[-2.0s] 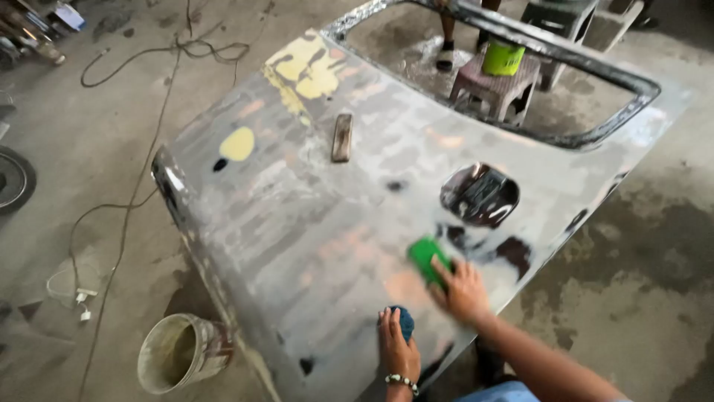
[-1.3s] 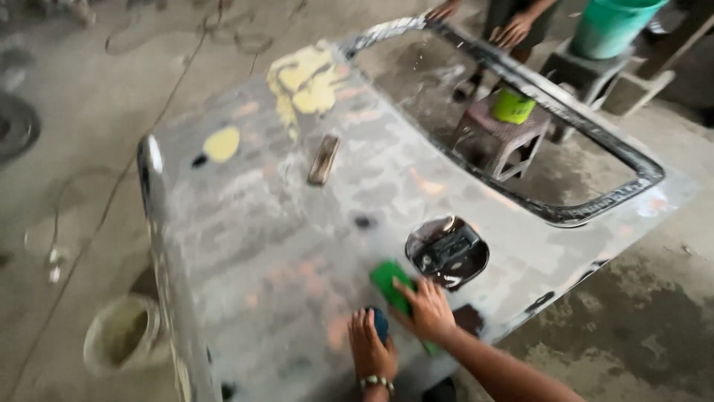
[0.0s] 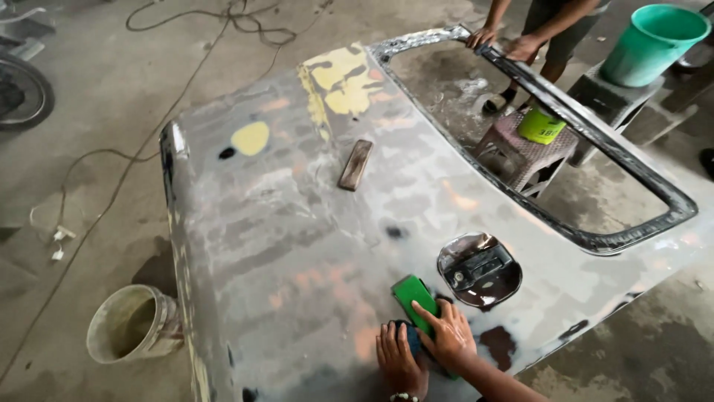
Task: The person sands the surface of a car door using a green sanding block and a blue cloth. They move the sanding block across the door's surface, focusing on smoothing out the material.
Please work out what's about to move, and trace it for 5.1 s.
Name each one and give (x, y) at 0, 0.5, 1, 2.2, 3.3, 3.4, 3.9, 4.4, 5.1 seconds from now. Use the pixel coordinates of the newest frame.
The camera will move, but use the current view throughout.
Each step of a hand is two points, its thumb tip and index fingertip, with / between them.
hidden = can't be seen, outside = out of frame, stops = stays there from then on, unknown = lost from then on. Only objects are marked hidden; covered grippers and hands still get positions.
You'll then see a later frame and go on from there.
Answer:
green sanding block: (423, 316) (439, 326) (442, 342) (502, 333) (510, 348) (494, 361) (535, 332) (549, 282) (540, 296)
blue cloth: (407, 337) (402, 334) (403, 338) (429, 358) (436, 356) (439, 354) (499, 337) (518, 319) (508, 316)
left hand: (418, 348)/(401, 323) (416, 346)/(398, 321) (414, 348)/(398, 323) (436, 371)/(431, 340) (443, 370)/(437, 339) (445, 367)/(438, 337) (502, 354)/(501, 320) (523, 335)/(518, 302) (517, 331)/(510, 299)
right hand: (418, 328)/(414, 297) (431, 345)/(429, 313) (435, 356)/(430, 323) (484, 334)/(501, 310) (500, 352)/(514, 324) (483, 373)/(489, 337) (524, 343)/(528, 309) (541, 295)/(539, 265) (538, 311)/(534, 280)

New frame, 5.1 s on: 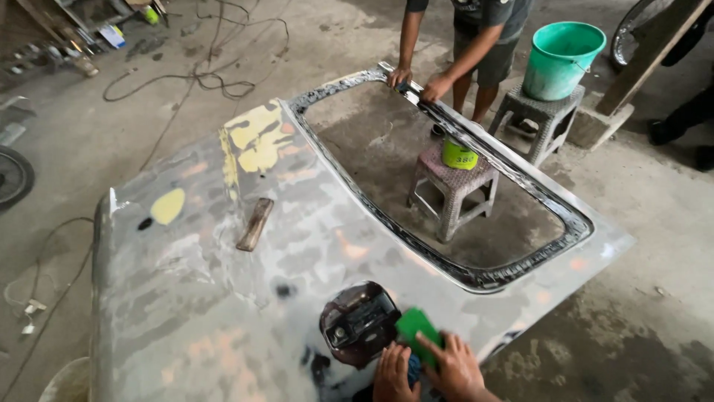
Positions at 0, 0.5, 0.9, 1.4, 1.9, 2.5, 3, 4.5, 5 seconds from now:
green sanding block: (426, 344) (439, 347) (449, 354) (476, 367) (489, 359) (498, 353) (490, 355) (471, 358) (461, 360)
blue cloth: (408, 365) (414, 362) (416, 369) (423, 377) (421, 377) (418, 374) (418, 371) (413, 379) outside
left hand: (419, 380)/(409, 347) (422, 378)/(412, 347) (425, 382)/(416, 350) (427, 394)/(425, 357) (428, 390)/(419, 356) (424, 386)/(417, 352) (426, 384)/(417, 350) (417, 395)/(416, 359) outside/(394, 388)
right hand: (425, 360)/(420, 327) (435, 368)/(429, 333) (447, 372)/(441, 336) (473, 397)/(467, 358) (481, 383)/(484, 338) (496, 375)/(509, 337) (482, 381)/(492, 339) (453, 383)/(476, 353) (442, 381)/(468, 351)

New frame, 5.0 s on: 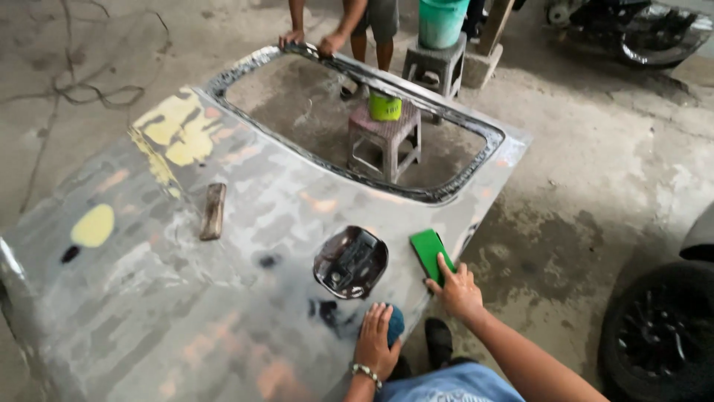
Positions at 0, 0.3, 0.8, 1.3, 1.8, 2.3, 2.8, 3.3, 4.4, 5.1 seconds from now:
green sanding block: (436, 264) (418, 278) (420, 274) (425, 266) (410, 279) (416, 285) (404, 315) (372, 359) outside outside
blue cloth: (392, 324) (392, 322) (391, 324) (389, 324) (389, 326) (387, 328) (380, 347) outside outside outside
left hand: (397, 338)/(390, 307) (398, 337)/(388, 305) (399, 338)/(387, 307) (397, 338)/(386, 308) (398, 340)/(384, 311) (394, 342)/(382, 311) (390, 358)/(375, 330) outside/(331, 397) outside outside
right hand: (427, 285)/(440, 255) (415, 300)/(423, 268) (414, 298)/(418, 268) (416, 288)/(421, 258) (406, 306)/(409, 274) (414, 313)/(415, 281) (415, 340)/(403, 305) (390, 386)/(364, 352) outside outside

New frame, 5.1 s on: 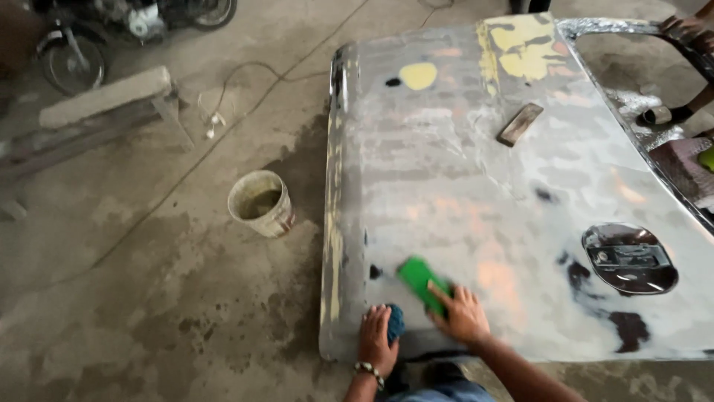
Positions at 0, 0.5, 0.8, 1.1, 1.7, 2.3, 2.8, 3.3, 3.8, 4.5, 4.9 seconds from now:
green sanding block: (431, 291) (430, 281) (431, 277) (423, 299) (392, 272) (372, 289) (383, 278) (424, 276) (473, 288) (491, 311) (503, 315)
blue cloth: (392, 323) (388, 323) (387, 320) (387, 317) (380, 311) (348, 316) (360, 320) (372, 325) (400, 326) (449, 319) (446, 323)
left hand: (396, 338)/(389, 307) (393, 336)/(382, 307) (389, 332)/(380, 305) (389, 329)/(379, 304) (387, 319)/(377, 303) (357, 310)/(355, 313) (368, 316)/(361, 313) (380, 322)/(367, 315) (411, 326)/(402, 321) (460, 326)/(445, 311) (457, 332)/(446, 316)
right hand: (430, 313)/(430, 283) (427, 304)/(430, 273) (430, 300)/(431, 268) (428, 324)/(420, 289) (386, 294)/(392, 264) (366, 313)/(374, 283) (372, 298)/(386, 270) (410, 292)/(428, 269) (455, 303)/(477, 282) (480, 335)/(492, 302) (490, 333)/(514, 311)

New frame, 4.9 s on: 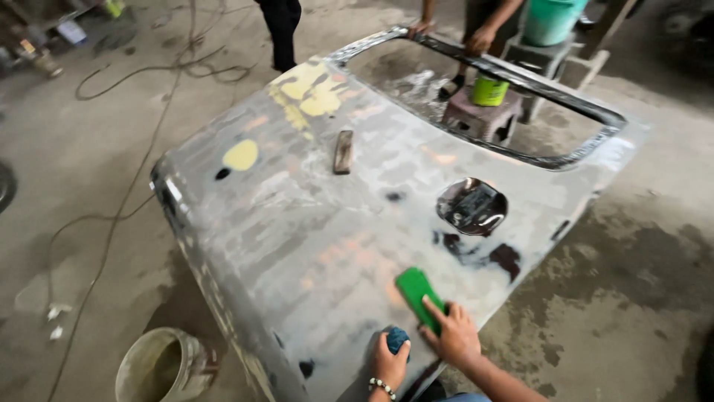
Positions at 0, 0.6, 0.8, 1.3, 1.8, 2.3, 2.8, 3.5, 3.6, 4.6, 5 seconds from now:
green sanding block: (425, 304) (430, 333) (409, 352) (389, 392) outside outside outside (278, 361) (275, 352) (246, 255) (248, 264)
blue cloth: (396, 341) (385, 368) (373, 374) (363, 391) outside outside outside (239, 393) (237, 382) (252, 275) (247, 265)
left hand: (408, 341)/(393, 335) (395, 371)/(381, 356) (383, 376)/(375, 366) (373, 393)/(361, 378) outside outside outside (243, 399)/(245, 382) (241, 385)/(243, 371) (254, 281)/(253, 272) (248, 269)/(251, 263)
right hand: (426, 326)/(430, 295) (414, 355)/(430, 322) (405, 377)/(419, 345) outside/(390, 380) outside outside outside (266, 378)/(281, 350) (262, 369)/(277, 342) (241, 268)/(250, 243) (234, 274)/(255, 253)

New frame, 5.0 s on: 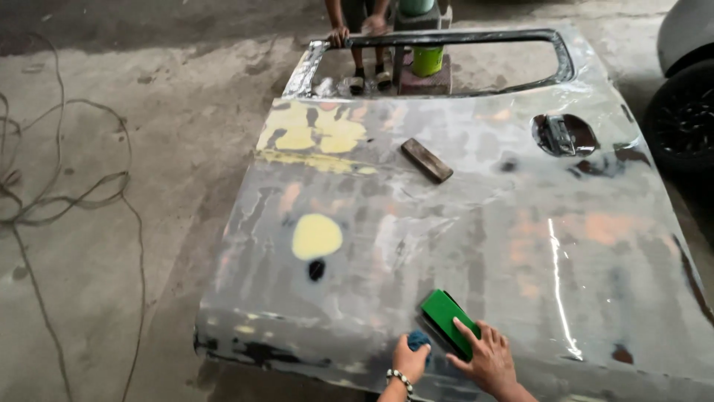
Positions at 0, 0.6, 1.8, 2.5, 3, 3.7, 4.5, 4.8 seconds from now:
green sanding block: (456, 329) (470, 314) (462, 334) (464, 333) (459, 347) (479, 316) (474, 312) (476, 311)
right hand: (452, 353)/(453, 313) (462, 328)/(466, 298) (451, 345)/(454, 316) (454, 347)/(460, 321) (457, 362)/(451, 331) (472, 335)/(464, 306) (465, 330)/(457, 301) (466, 326)/(460, 298)

